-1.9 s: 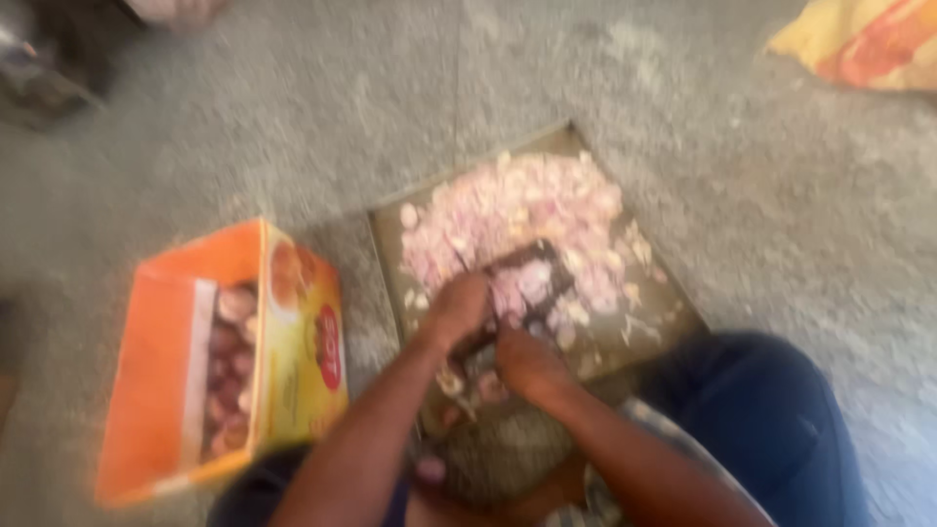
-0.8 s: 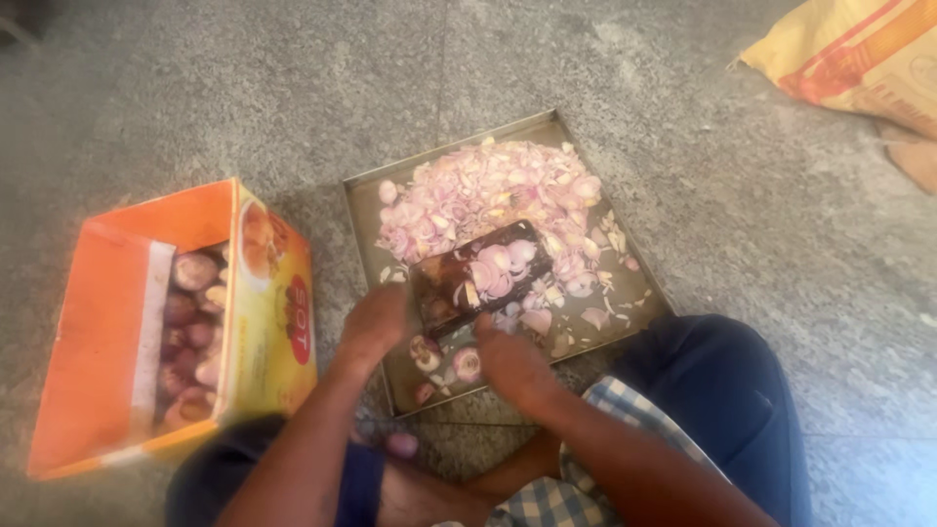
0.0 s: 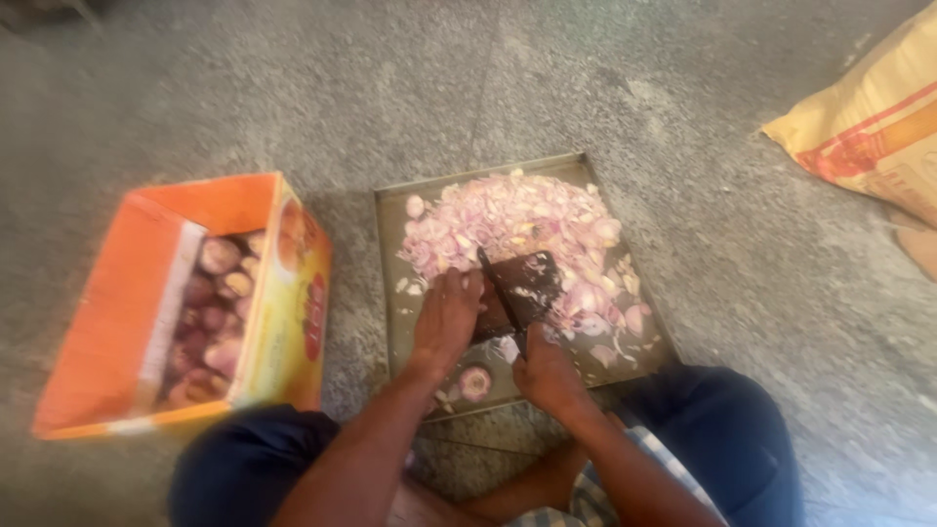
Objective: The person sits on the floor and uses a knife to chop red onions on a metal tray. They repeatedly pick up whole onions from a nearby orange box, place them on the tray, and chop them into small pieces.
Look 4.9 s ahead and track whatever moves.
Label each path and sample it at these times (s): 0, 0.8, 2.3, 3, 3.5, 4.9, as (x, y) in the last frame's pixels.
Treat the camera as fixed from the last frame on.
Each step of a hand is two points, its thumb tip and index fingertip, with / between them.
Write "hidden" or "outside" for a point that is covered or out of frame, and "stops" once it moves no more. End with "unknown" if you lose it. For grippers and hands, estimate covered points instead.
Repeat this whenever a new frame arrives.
dark-bladed knife: (501, 297) (499, 310) (489, 324) (500, 306) (493, 305) (484, 294)
small peeled red onion: (466, 287) (484, 303) (496, 307) (486, 299) (484, 300) (480, 292)
left hand: (472, 285)/(470, 290) (482, 295)/(485, 301) (507, 305)/(512, 273) (471, 310)/(475, 297) (471, 310)/(482, 299) (492, 310)/(496, 298)
right hand: (521, 356)/(531, 337) (517, 356)/(521, 335) (500, 346)/(508, 323) (521, 351)/(523, 342) (506, 351)/(508, 343) (496, 338)/(504, 328)

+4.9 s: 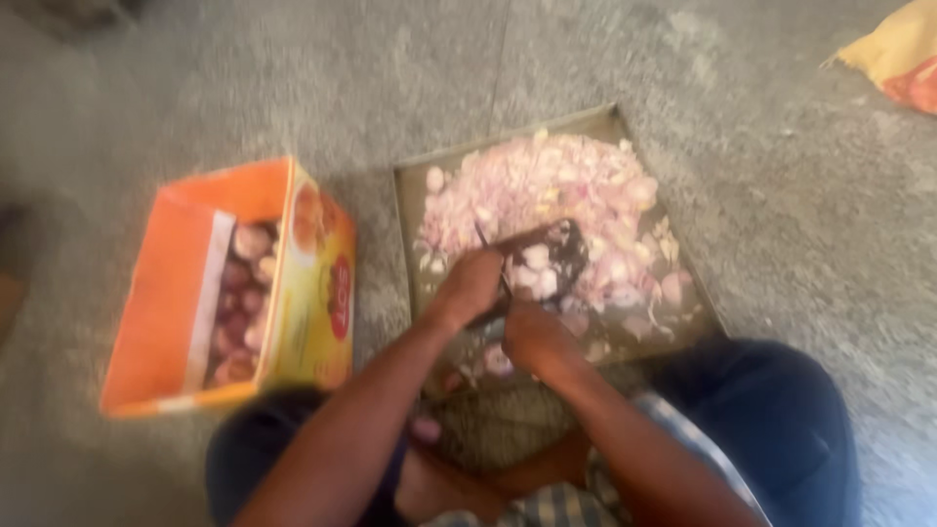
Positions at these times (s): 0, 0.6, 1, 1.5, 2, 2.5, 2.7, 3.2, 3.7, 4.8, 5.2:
dark-bladed knife: (499, 275) (501, 311) (508, 276) (510, 296) (504, 282) (495, 288) (494, 297) (580, 259) (558, 264) (535, 281) (515, 287)
small peeled red onion: (493, 274) (500, 301) (501, 269) (499, 281) (498, 282) (492, 295) (530, 270) hidden hidden hidden hidden
round peeled red onion: (498, 359) (498, 359) (498, 359) (498, 359) (498, 359) (498, 359) (498, 359) (498, 359) (512, 338) (492, 273) (492, 289)
left hand: (509, 292)/(514, 279) (502, 283)/(507, 277) (501, 278)/(505, 280) (499, 279)/(507, 269) (498, 296)/(498, 281) (495, 299)/(504, 285) (465, 295)/(464, 282) (472, 316)/(471, 311) (524, 343)/(528, 344) (495, 302)/(491, 258) (494, 296)/(491, 275)
right hand: (512, 321)/(521, 310) (510, 321)/(519, 309) (529, 334)/(534, 319) (527, 338)/(535, 311) (510, 338)/(526, 306) (507, 334)/(526, 296) (524, 354)/(528, 317) (586, 318)/(602, 294) (568, 326)/(592, 307) (545, 334)/(567, 316) (531, 339)/(552, 317)

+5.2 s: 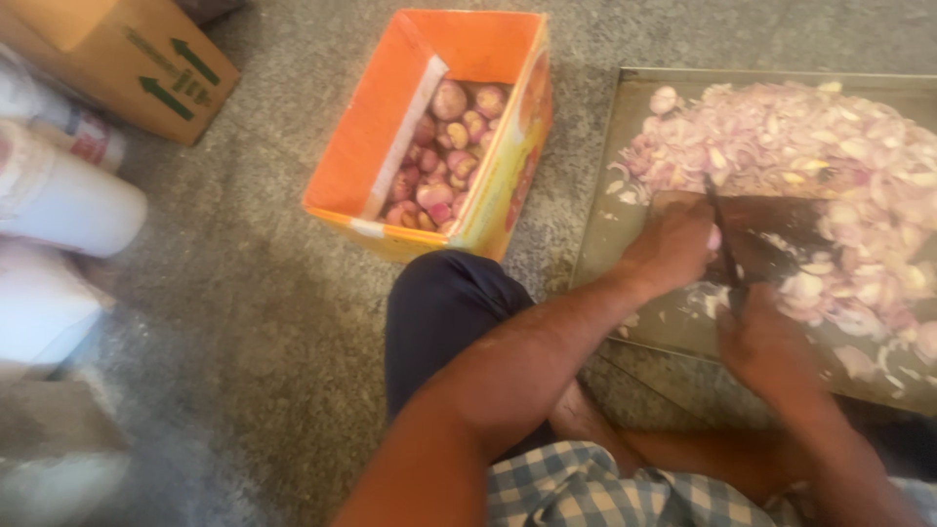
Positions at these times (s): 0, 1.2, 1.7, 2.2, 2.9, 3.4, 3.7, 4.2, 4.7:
dark-bladed knife: (725, 246) (722, 251) (724, 227) (722, 223) (723, 227) (716, 240) (733, 245) stops
round peeled red onion: (707, 237) (725, 236) (725, 224) (721, 221) (710, 222) (726, 223) (716, 230) (723, 233) (717, 238)
left hand: (705, 246)/(711, 222) (720, 224)/(722, 226) (721, 240)/(711, 238) (722, 240)/(719, 234) (723, 251)/(717, 235) (736, 231)/(737, 213) (719, 242)/(717, 223) (725, 237)/(725, 229) (721, 241)/(726, 231)
right hand: (718, 309)/(752, 296) (723, 306)/(745, 280) (718, 306)/(745, 272) (721, 293)/(744, 264) (720, 289)/(726, 278) (717, 287)/(728, 275) (737, 308)/(746, 290) (740, 297)/(757, 272) (739, 297)/(751, 278)

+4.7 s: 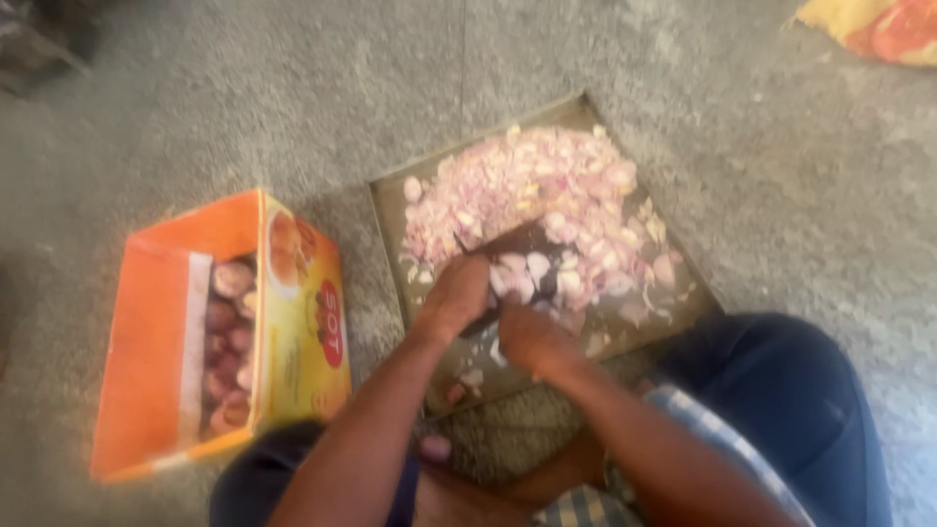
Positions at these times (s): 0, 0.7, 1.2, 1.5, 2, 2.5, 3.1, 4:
dark-bladed knife: (489, 285) (489, 278) (494, 279) (493, 287) (497, 269) (552, 222) (543, 247) (513, 264)
round peeled red onion: (482, 281) (481, 274) (485, 270) (484, 275) (517, 254) hidden hidden hidden
pinkish-purple onion: (435, 446) (435, 446) (435, 446) (435, 446) (435, 446) (435, 446) (435, 446) (487, 273)
left hand: (486, 281)/(488, 271) (482, 279)/(486, 273) (483, 270)/(486, 266) (482, 273)/(486, 271) (477, 288)/(470, 276) (490, 323)/(474, 243) (464, 363)/(461, 347) (495, 278)/(483, 260)
right hand: (512, 321)/(518, 299) (513, 326)/(518, 308) (519, 319)/(523, 299) (521, 314)/(525, 294) (523, 324)/(522, 296) (581, 273)/(588, 252) (570, 308)/(579, 281) (539, 319)/(547, 295)

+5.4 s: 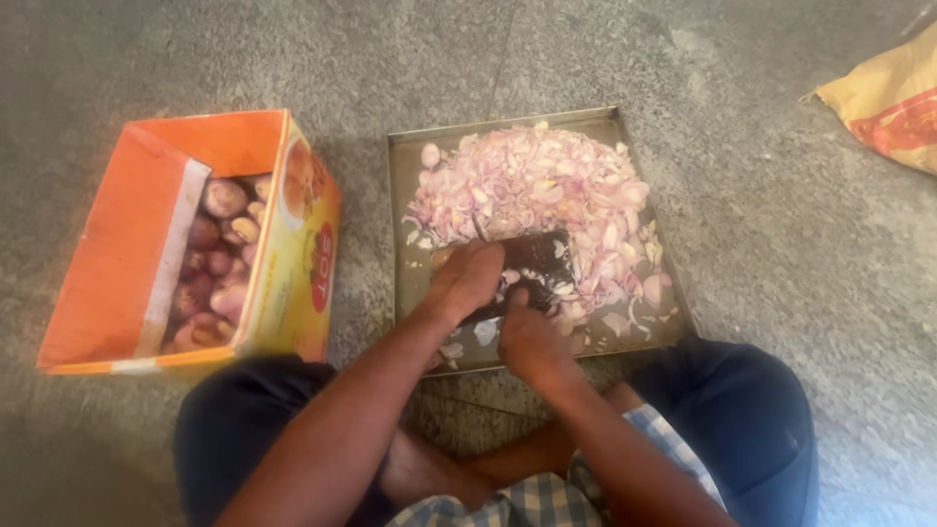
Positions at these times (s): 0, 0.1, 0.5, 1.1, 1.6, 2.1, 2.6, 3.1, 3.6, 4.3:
dark-bladed knife: (501, 272) (497, 298) (493, 286) (496, 311) (496, 312) (502, 293) (490, 286) (491, 290) (501, 280) (506, 300)
pinkish-purple onion: (493, 274) (493, 294) (489, 277) (496, 306) (495, 305) (485, 278) (484, 283) (485, 281) (473, 279) hidden
small dark red onion: (438, 376) (438, 376) (438, 376) (438, 376) (438, 376) (438, 376) (438, 376) (438, 376) (438, 376) (452, 351)
left hand: (490, 269)/(496, 278) (491, 267)/(495, 274) (495, 296)/(492, 294) (491, 276)/(489, 281) (496, 267)/(492, 270) (484, 280)/(486, 278) (486, 285)/(487, 280) (484, 278)/(486, 279) (475, 286)/(478, 287) (462, 334)/(461, 335)
right hand: (512, 334)/(520, 309) (514, 333)/(520, 307) (507, 336)/(516, 315) (508, 336)/(518, 313) (511, 337)/(518, 315) (516, 336)/(520, 314) (506, 338)/(516, 309) (504, 341)/(514, 314) (517, 331)/(523, 308) (529, 353)/(536, 330)

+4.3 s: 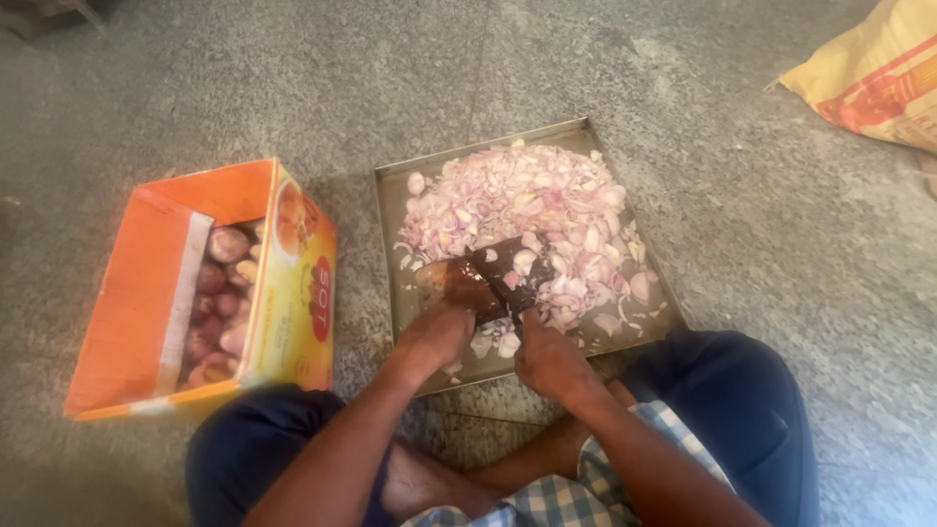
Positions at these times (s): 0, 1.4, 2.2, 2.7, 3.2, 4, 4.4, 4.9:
dark-bladed knife: (499, 297) (473, 285) (472, 276) (469, 278) (472, 284) (526, 256) (539, 259) (524, 272)
small dark red onion: (444, 346) (421, 277) (426, 277) (431, 280) (438, 281) hidden hidden hidden
left hand: (460, 333)/(461, 334) (465, 276)/(470, 279) (464, 287)/(471, 282) (465, 284)/(467, 281) (468, 286)/(470, 280) (461, 292)/(455, 274) (326, 232)/(318, 203) (303, 268)/(295, 266)
right hand: (525, 346)/(531, 323) (493, 337)/(501, 316) (488, 335)/(499, 310) (485, 332)/(491, 305) (491, 331)/(495, 306) (567, 288)/(575, 263) (548, 315)/(564, 306) (531, 317)/(545, 302)

